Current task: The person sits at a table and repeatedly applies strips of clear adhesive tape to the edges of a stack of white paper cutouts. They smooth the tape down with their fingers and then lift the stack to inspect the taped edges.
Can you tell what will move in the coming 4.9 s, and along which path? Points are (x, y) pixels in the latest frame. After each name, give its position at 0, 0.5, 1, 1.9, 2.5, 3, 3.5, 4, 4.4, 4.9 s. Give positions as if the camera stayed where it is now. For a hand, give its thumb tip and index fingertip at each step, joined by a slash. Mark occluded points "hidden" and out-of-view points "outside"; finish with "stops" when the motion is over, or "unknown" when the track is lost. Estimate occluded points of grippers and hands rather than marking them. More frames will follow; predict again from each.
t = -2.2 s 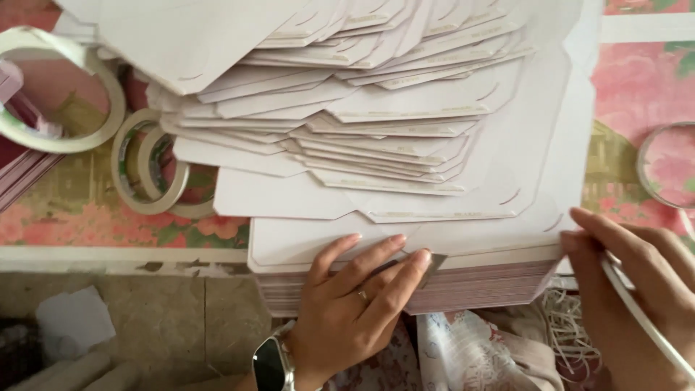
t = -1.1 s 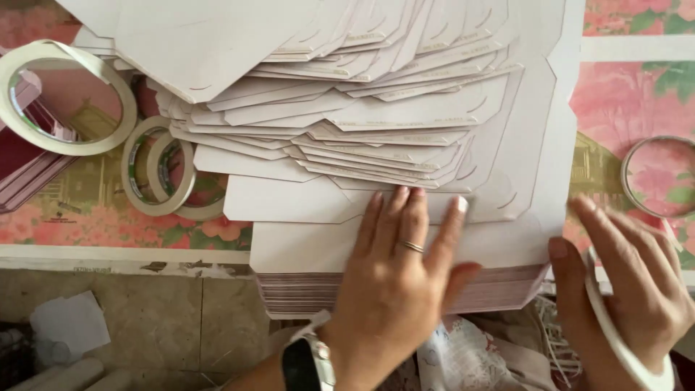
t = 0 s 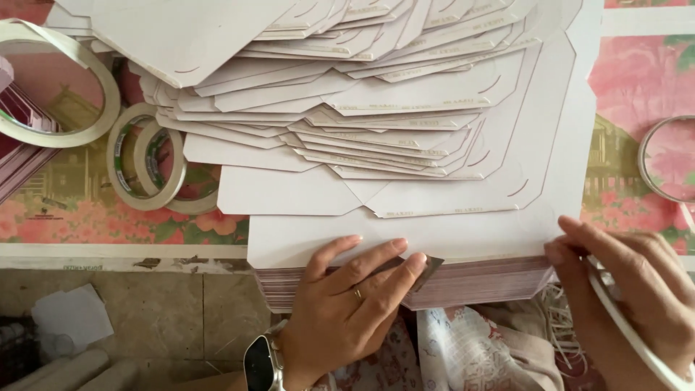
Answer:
thin white tape roll: (630, 335) (665, 343) (615, 327) (526, 351) (638, 346) (684, 375) (636, 362) (551, 375) (637, 366) (631, 335)
small metal cutter blade: (430, 268) (655, 263) (491, 213) (458, 252) (437, 276) (607, 255) (508, 239) (398, 270) (406, 266) (541, 253)
white paper cutout: (413, 237) (424, 241) (396, 205) (380, 204) stops
white paper cutout: hidden hidden (410, 244) (410, 244) (410, 244) (421, 250) (377, 216) (363, 214) stops
left hand: (401, 284)/(419, 262) (579, 292)/(619, 261) (444, 236)/(470, 202) (404, 305)/(412, 292) (417, 290)/(431, 272) (528, 270)/(587, 259) (519, 298)/(503, 231) (366, 291)/(388, 268) (386, 286)/(397, 259) (482, 280)/(527, 245)
right hand: (552, 247)/(558, 225) (566, 277)/(566, 257) (544, 247)/(592, 182) (457, 263)/(435, 240) (559, 242)/(557, 234) (591, 252)/(594, 246) (560, 257)/(562, 236) (467, 273)/(448, 248) (529, 254)/(524, 228) (552, 239)/(549, 231)

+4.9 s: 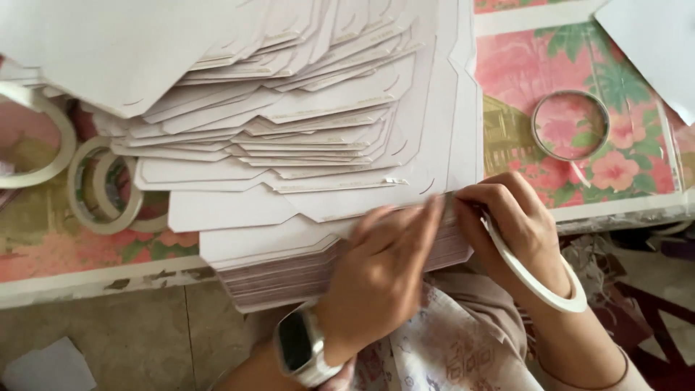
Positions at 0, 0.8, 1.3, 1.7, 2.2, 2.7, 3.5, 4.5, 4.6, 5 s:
thin white tape roll: (533, 267) (499, 317) (469, 290) (537, 267) (516, 251) (493, 288) (549, 246) (530, 252) (518, 254) (460, 269)
small metal cutter blade: (447, 209) (448, 193) (355, 237) (399, 222) (387, 153) (425, 201) (361, 226) (412, 186) (418, 184) (333, 222)
white paper cutout: (342, 229) (315, 191) (295, 194) (295, 194) hidden hidden hidden hidden hidden hidden
white paper cutout: hidden (349, 220) (349, 220) (349, 220) (324, 182) (313, 190) (313, 190) hidden hidden hidden
white paper cutout: hidden hidden hidden hidden (356, 219) (356, 219) (356, 219) (312, 185) (304, 188) (294, 187)
left hand: (411, 242)/(431, 202) (429, 233)/(435, 190) (336, 262)/(349, 239) (379, 254)/(386, 224) (365, 179)/(379, 154) (408, 228)/(413, 193) (356, 243)/(353, 223) (435, 239)/(406, 182) (440, 239)/(411, 181) (323, 244)/(324, 219)
right hand: (467, 201)/(464, 195) (432, 242)/(427, 234) (409, 222)/(391, 205) (468, 199)/(464, 197) (458, 192)/(450, 180) (424, 231)/(417, 218) (472, 186)/(473, 179) (465, 190)/(458, 172) (448, 213)/(452, 202) (394, 216)/(381, 199)

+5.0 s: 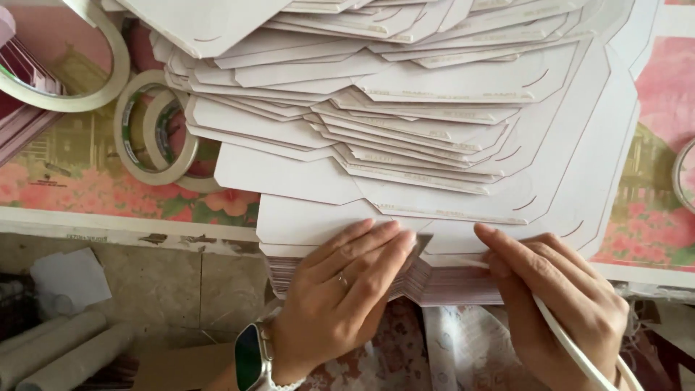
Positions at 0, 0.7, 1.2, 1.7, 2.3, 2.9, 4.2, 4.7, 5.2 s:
thin white tape roll: (584, 353) (670, 349) (641, 336) (631, 345) (618, 356) outside (564, 360) (658, 353) (632, 354)
small metal cutter blade: (420, 244) (483, 258) (508, 179) (532, 238) (435, 270) (668, 272) (432, 263) (536, 264) (482, 180)
white paper cutout: (418, 234) (418, 234) (386, 193) (375, 195) (372, 195) (372, 195) hidden hidden hidden
white paper cutout: hidden hidden hidden (423, 238) (423, 238) (424, 239) (379, 196) (379, 196) hidden
white paper cutout: hidden hidden hidden hidden hidden hidden (418, 236) (418, 236) (392, 193)
left hand: (399, 265)/(413, 240) (457, 280)/(470, 254) (458, 191)/(503, 175) (498, 271)/(517, 234) (426, 277)/(433, 265) (585, 279)/(628, 270) (413, 276)/(424, 258) (492, 299)/(519, 270) (439, 205)/(478, 187)
right hand: (495, 253)/(485, 230) (582, 233)/(586, 232) (578, 235)/(573, 221) (524, 329)/(518, 305) (542, 269)/(546, 255) (633, 259)/(620, 254) (502, 268)/(490, 242) (571, 247)/(565, 245) (568, 245)/(557, 231)

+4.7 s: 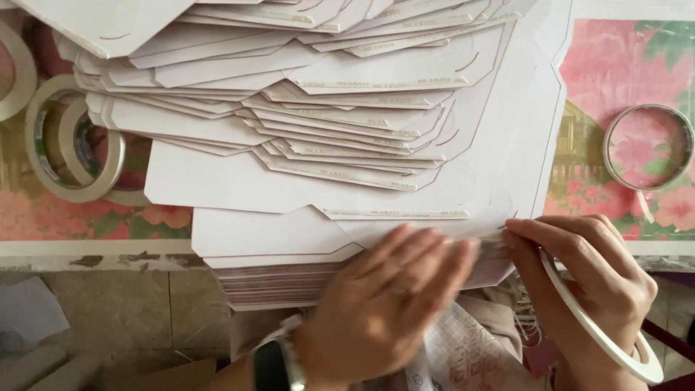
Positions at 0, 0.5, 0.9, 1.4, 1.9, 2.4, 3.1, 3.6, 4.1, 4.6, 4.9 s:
thin white tape roll: (599, 323) (576, 328) (587, 329) (500, 338) (602, 317) (656, 332) (568, 341) (504, 347) (583, 324) (571, 311) (591, 316)
small metal cutter blade: (482, 250) (426, 171) (466, 214) (368, 267) (385, 257) (504, 242) (471, 246) (478, 250) (484, 254) (399, 158) (467, 215)
white paper cutout: (369, 234) (339, 191) (325, 190) (312, 193) (312, 193) (312, 193) hidden hidden hidden hidden hidden
white paper cutout: hidden (374, 234) (374, 234) (374, 234) (374, 234) (377, 236) (327, 200) (324, 199) (324, 199) hidden hidden
white paper cutout: hidden hidden hidden hidden hidden hidden (373, 236) (373, 236) (373, 236) (342, 194) (341, 193)
left hand: (446, 289)/(465, 258) (390, 199)/(419, 178) (480, 279)/(457, 211) (352, 281)/(358, 262) (375, 271)/(376, 251) (474, 257)/(487, 240) (433, 265)/(460, 232) (384, 280)/(389, 269) (456, 292)/(473, 255) (369, 186)/(387, 168) (472, 274)/(458, 214)
right hand: (519, 229)/(512, 227) (514, 228)/(502, 215) (509, 258)/(517, 246) (429, 248)/(413, 226) (520, 217)/(521, 220) (591, 237)/(573, 259) (479, 286)/(471, 275) (439, 262)/(430, 241) (524, 231)/(528, 230) (528, 224)/(520, 213) (528, 230)/(534, 206)

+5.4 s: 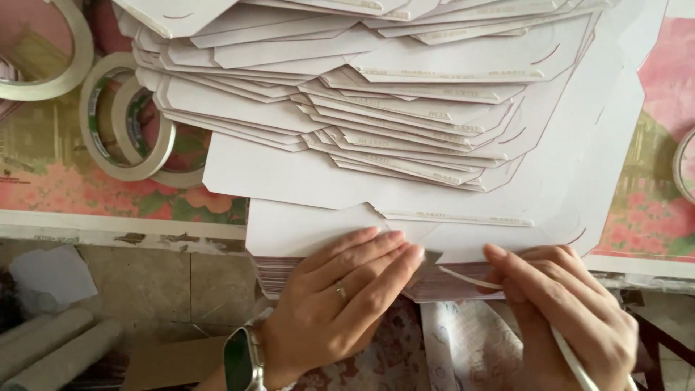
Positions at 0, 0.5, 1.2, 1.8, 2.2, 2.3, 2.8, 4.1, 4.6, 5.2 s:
thin white tape roll: (578, 364) (672, 358) outside (612, 356) (559, 341) (537, 340) (658, 344) (581, 375) (580, 364) (670, 360)
small metal cutter blade: (430, 261) (452, 274) (694, 275) (523, 218) (405, 236) (407, 257) (423, 248) (493, 232) (556, 248) (642, 269)
white paper cutout: (418, 239) (418, 239) (423, 236) (398, 218) (395, 220) (395, 220) (395, 220) (367, 191) (358, 190) (358, 190)
left hand: (405, 275)/(416, 254) (429, 275)/(440, 267) (587, 276)/(643, 274) (529, 283)/(519, 214) (383, 256)/(392, 231) (387, 273)/(402, 244) (418, 262)/(414, 240) (440, 261)/(470, 236) (438, 278)/(446, 275) (583, 309)/(617, 270)
right hand: (503, 271)/(492, 249) (581, 250)/(588, 237) (629, 280)/(630, 279) (547, 267)/(541, 258) (479, 241)/(467, 217) (470, 235)/(452, 211) (575, 229)/(575, 219) (507, 300)/(501, 279) (507, 269)/(513, 248) (586, 260)/(580, 244)

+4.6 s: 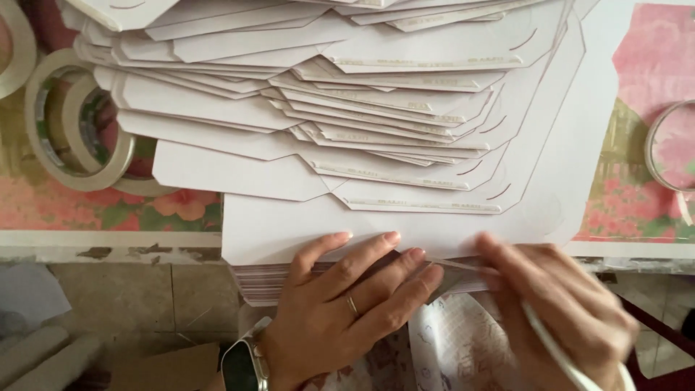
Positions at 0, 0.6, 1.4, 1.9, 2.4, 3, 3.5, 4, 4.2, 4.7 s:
thin white tape roll: (570, 353) (653, 342) (591, 352) (546, 359) (638, 335) (633, 331) (604, 352) (577, 368) (553, 351) (625, 339)
small metal cutter blade: (543, 238) (627, 255) (543, 222) (538, 240) (534, 259) (484, 180) (452, 223) (470, 232) (385, 247) (394, 254)
white paper cutout: (396, 234) (397, 229) (360, 193) (361, 199) (361, 199) hidden hidden hidden hidden hidden
white paper cutout: hidden hidden (398, 240) (398, 240) (398, 240) (360, 186) (348, 184) (341, 191) stops
left hand: (426, 274)/(435, 272) (570, 298)/(604, 258) (505, 262)/(528, 216) (407, 285)/(419, 268) (501, 300)/(525, 266) (420, 205)/(468, 183) (443, 274)/(449, 218) (431, 257)/(452, 229) (369, 265)/(373, 241) (382, 259)/(382, 250)
right hand: (494, 261)/(500, 240) (570, 247)/(564, 233) (517, 303)/(521, 293) (473, 259)/(463, 239) (564, 226)/(573, 224) (558, 250)/(561, 203) (541, 250)/(529, 247) (504, 284)/(494, 267) (471, 251)/(455, 227) (548, 235)/(554, 210)

